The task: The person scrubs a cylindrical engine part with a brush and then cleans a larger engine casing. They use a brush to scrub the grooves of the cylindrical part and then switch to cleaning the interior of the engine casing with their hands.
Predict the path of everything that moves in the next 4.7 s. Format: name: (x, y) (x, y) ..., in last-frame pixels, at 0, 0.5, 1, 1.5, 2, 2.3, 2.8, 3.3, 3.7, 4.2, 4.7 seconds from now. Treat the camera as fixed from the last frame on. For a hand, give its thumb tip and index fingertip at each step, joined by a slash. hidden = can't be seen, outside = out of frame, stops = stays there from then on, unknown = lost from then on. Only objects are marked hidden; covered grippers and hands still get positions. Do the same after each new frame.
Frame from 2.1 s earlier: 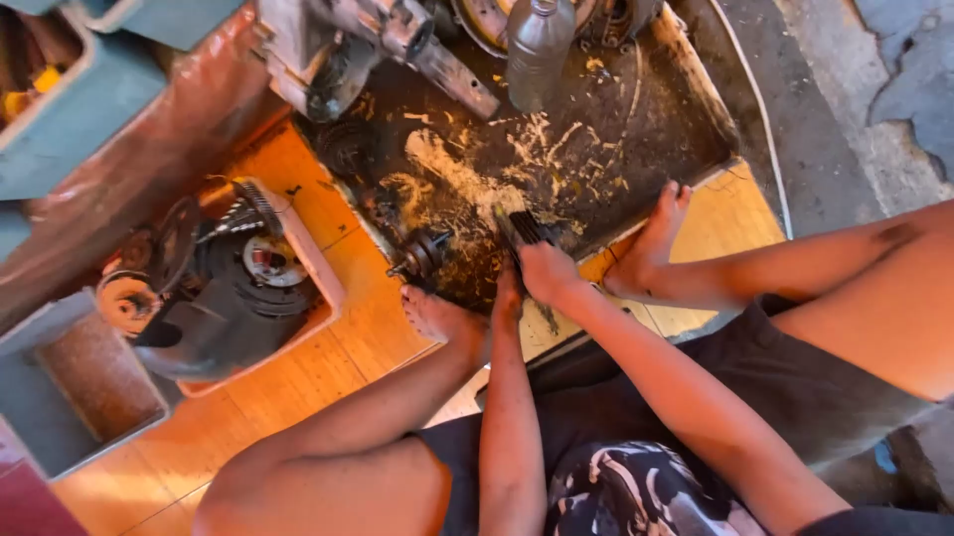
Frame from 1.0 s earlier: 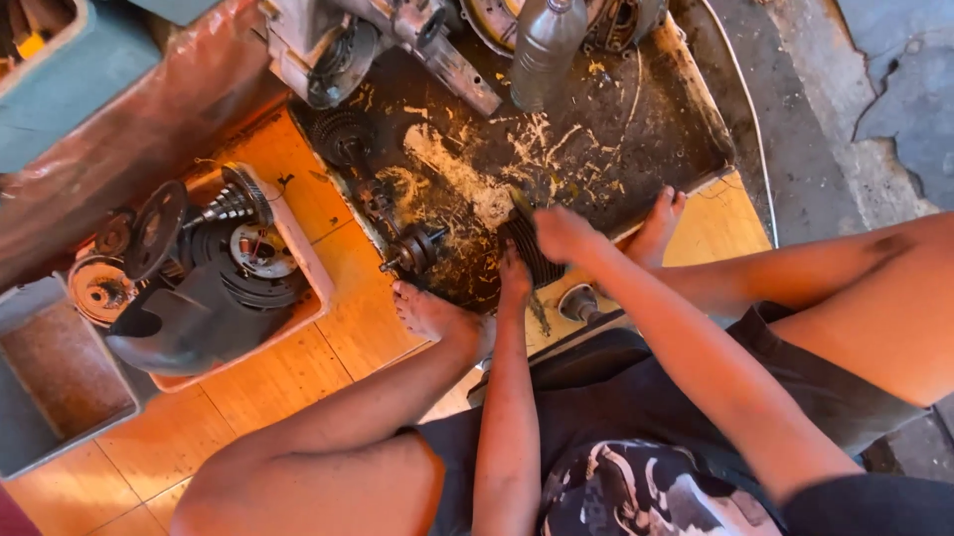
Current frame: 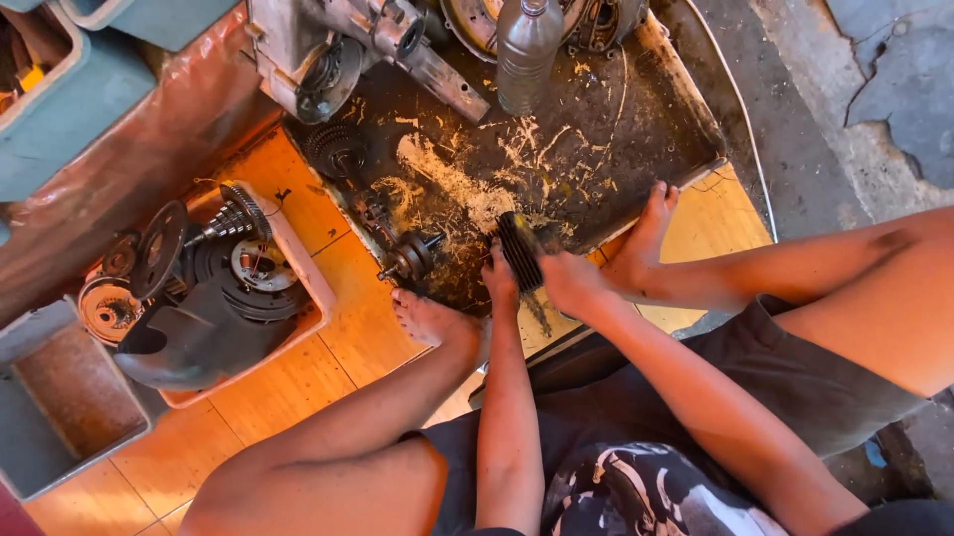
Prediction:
black finned engine cylinder: (520, 253) (517, 249) (513, 247) (519, 254) (510, 256) (511, 252) (514, 252) (509, 253) (507, 252) stops
wire brush with yellow tip: (531, 241) (526, 221) (517, 219) (540, 259) (564, 260) (535, 244) (549, 264) (558, 244) (554, 226) (556, 235) (535, 243)
left hand: (496, 238)/(491, 263) (509, 239)/(504, 250) (505, 242)/(516, 256) (499, 243)/(496, 261) (476, 233)/(475, 259) (479, 241)/(472, 268) (485, 241)/(483, 261) (476, 235)/(467, 260) unknown
right hand: (547, 278)/(551, 285) (535, 261)/(532, 251) (530, 259)/(534, 259) (558, 299)/(556, 298) (586, 301)/(588, 300) (551, 287)/(545, 257) (571, 318)/(565, 294) (562, 275)/(564, 279) (553, 242)/(554, 250) (561, 252)/(556, 264) (545, 287)/(545, 279)

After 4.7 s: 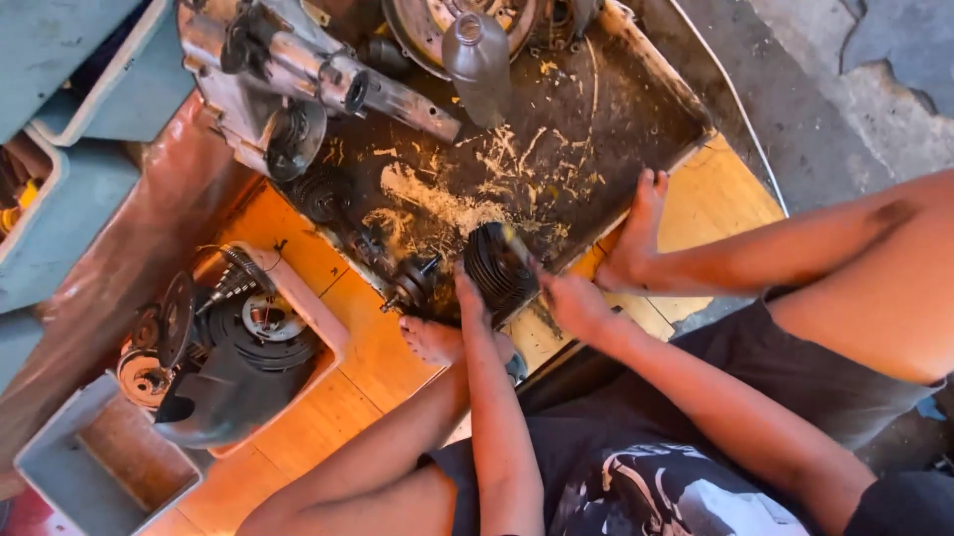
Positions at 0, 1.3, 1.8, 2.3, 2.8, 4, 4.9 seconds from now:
wire brush with yellow tip: (528, 256) (532, 250) (522, 249) (570, 286) (532, 241) (542, 277) (532, 283)
left hand: (441, 287)/(459, 293) (471, 242)/(483, 256) (465, 244)/(478, 260) (465, 248)/(468, 269) unknown
right hand: (544, 299)/(544, 289) (570, 288)/(577, 296) (541, 283)/(552, 286) (609, 300)/(613, 309) (553, 267)/(555, 260) (560, 284)/(545, 277) (571, 293)/(550, 286)

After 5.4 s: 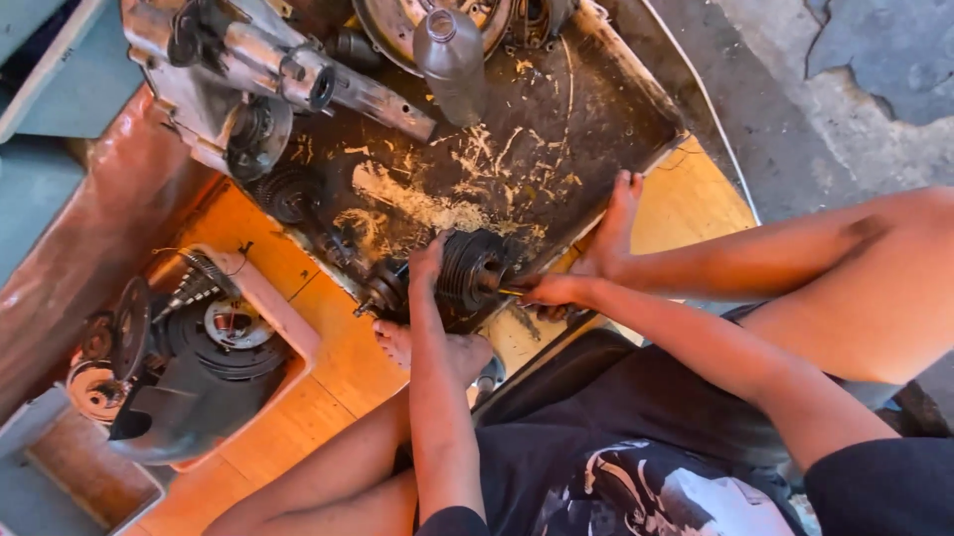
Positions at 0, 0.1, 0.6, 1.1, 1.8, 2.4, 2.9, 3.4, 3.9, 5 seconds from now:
black finned engine cylinder: (474, 270) (470, 264) (465, 263) (471, 259) (471, 257) (477, 258) (474, 261) (489, 250) (468, 244) (470, 238)
wire brush with yellow tip: (514, 292) (519, 285) (516, 259) (507, 252) (511, 235) (521, 232) (528, 238) (532, 241) (545, 229) (477, 245)
left hand: (448, 228)/(423, 249) (440, 229)/(419, 248) (430, 234)/(424, 255) (433, 236)/(421, 264) (428, 242)/(419, 266) (436, 243)/(430, 262) (443, 232)/(456, 240) (484, 233)/(447, 256) (450, 253)/(458, 265) (455, 255)/(458, 262)
right hand: (516, 303)/(508, 293) (524, 299)/(530, 292) (543, 271)/(544, 267) (527, 268)/(513, 261) (540, 247)/(529, 242) (540, 246)/(553, 243) (531, 237)/(541, 235) (536, 257)/(547, 250) (565, 232)/(580, 213) (506, 288)/(489, 251)

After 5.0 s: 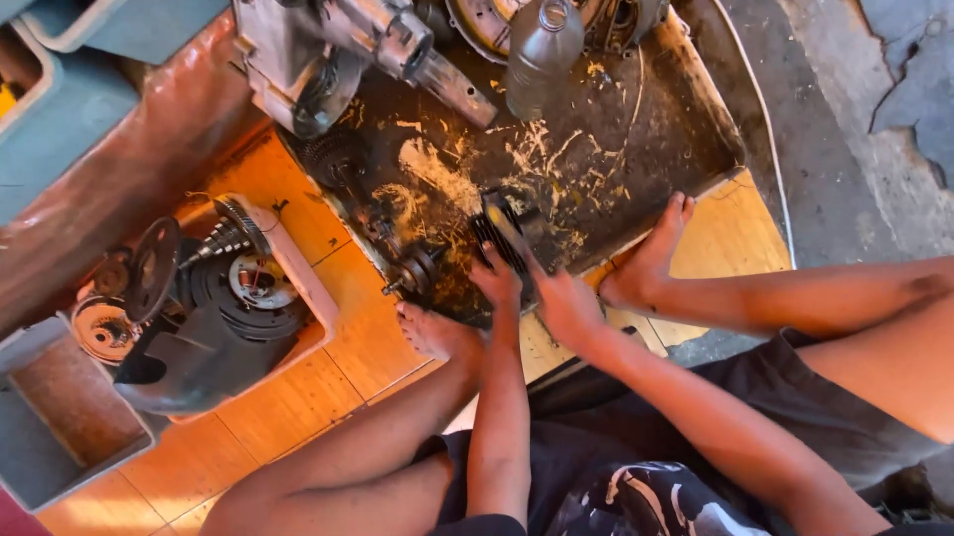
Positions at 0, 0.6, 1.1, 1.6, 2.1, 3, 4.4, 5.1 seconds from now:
black finned engine cylinder: (502, 235) (505, 232) (502, 235) (505, 244) (509, 253) (518, 252) (503, 219) (504, 228)
wire brush with yellow tip: (517, 244) (515, 263) (530, 178) (509, 228) (525, 180) (534, 210) (537, 228) (516, 216)
left hand: (486, 249)/(485, 257) (482, 247)/(482, 246) (481, 249)/(493, 259) (487, 261)/(486, 257) (499, 273)/(486, 265) (484, 247)/(491, 263) (472, 213)/(473, 228) (481, 227)/(496, 241)
right hand: (540, 292)/(528, 253) (541, 321)/(526, 281) (533, 216)/(526, 207) (530, 268)/(529, 262) (525, 204)/(531, 218) (534, 240)/(540, 264) (554, 265)/(552, 266) (537, 234)/(540, 243)

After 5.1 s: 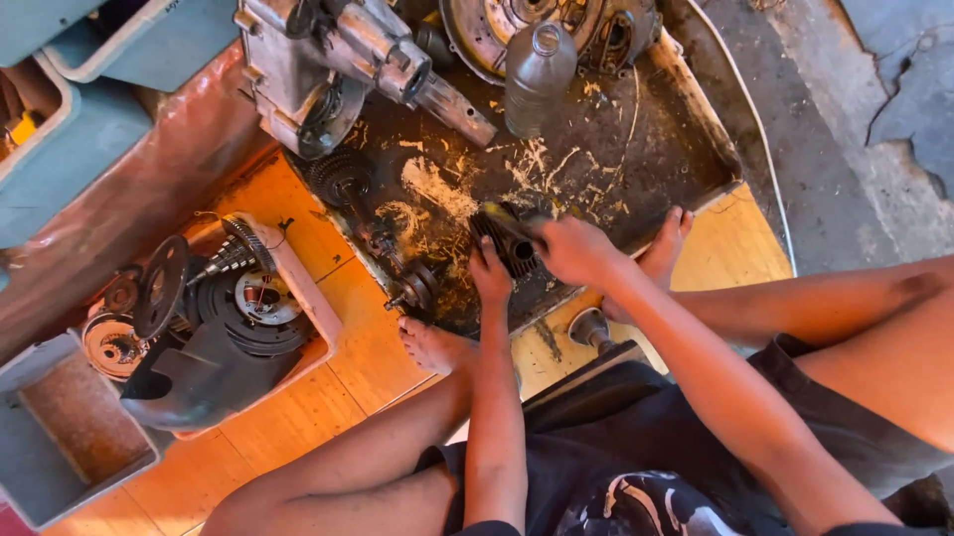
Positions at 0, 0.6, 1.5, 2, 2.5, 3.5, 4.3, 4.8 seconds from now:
black finned engine cylinder: (505, 240) (494, 232) (506, 235) (496, 243) (506, 264) (506, 275) (514, 280) (514, 280)
wire brush with yellow tip: (516, 228) (492, 208) (516, 226) (504, 208) (519, 234) (517, 254) (569, 282) (569, 272)
left hand: (483, 239)/(498, 253) (482, 236)/(500, 258) (495, 237)/(498, 242) (491, 251)/(502, 267) (487, 256)/(500, 255) (497, 252)/(495, 271) (483, 260)/(478, 284) (484, 257)/(475, 283)
right hand: (537, 245)/(541, 254) (515, 239)/(517, 242) (540, 256)/(544, 255) (525, 245)/(528, 250) (537, 275)/(540, 275) (535, 287)/(530, 275) (591, 309)/(591, 281) (586, 306)/(589, 275)

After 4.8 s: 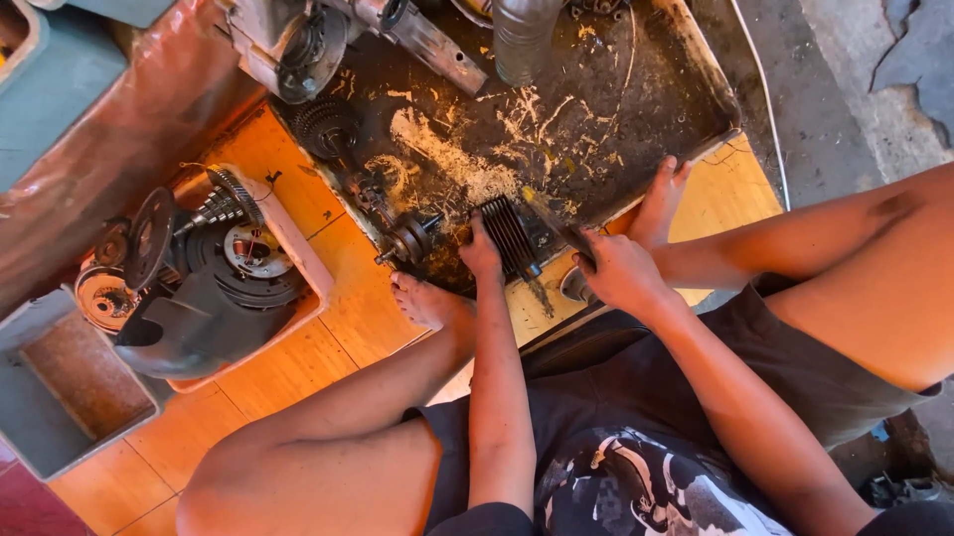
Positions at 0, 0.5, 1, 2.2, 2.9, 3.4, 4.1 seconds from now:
black finned engine cylinder: (507, 238) (506, 221) (505, 214) (508, 215) (499, 208) (501, 210) (504, 236)
wire brush with yellow tip: (559, 225) (533, 250) (521, 225) (537, 216) (501, 188) (499, 196) (581, 209)
left hand: (476, 213)/(468, 243) (469, 197)/(473, 227) (467, 190)/(468, 221) (469, 194)/(471, 221) (467, 196)/(471, 221) (460, 187)/(469, 218) (467, 199)/(464, 228)
right hand: (576, 258)/(580, 228) (560, 297)/(554, 285) (551, 274)/(536, 236) (562, 256)/(562, 249) (527, 237)/(512, 212) (524, 228)/(510, 211) (615, 268)/(601, 233)

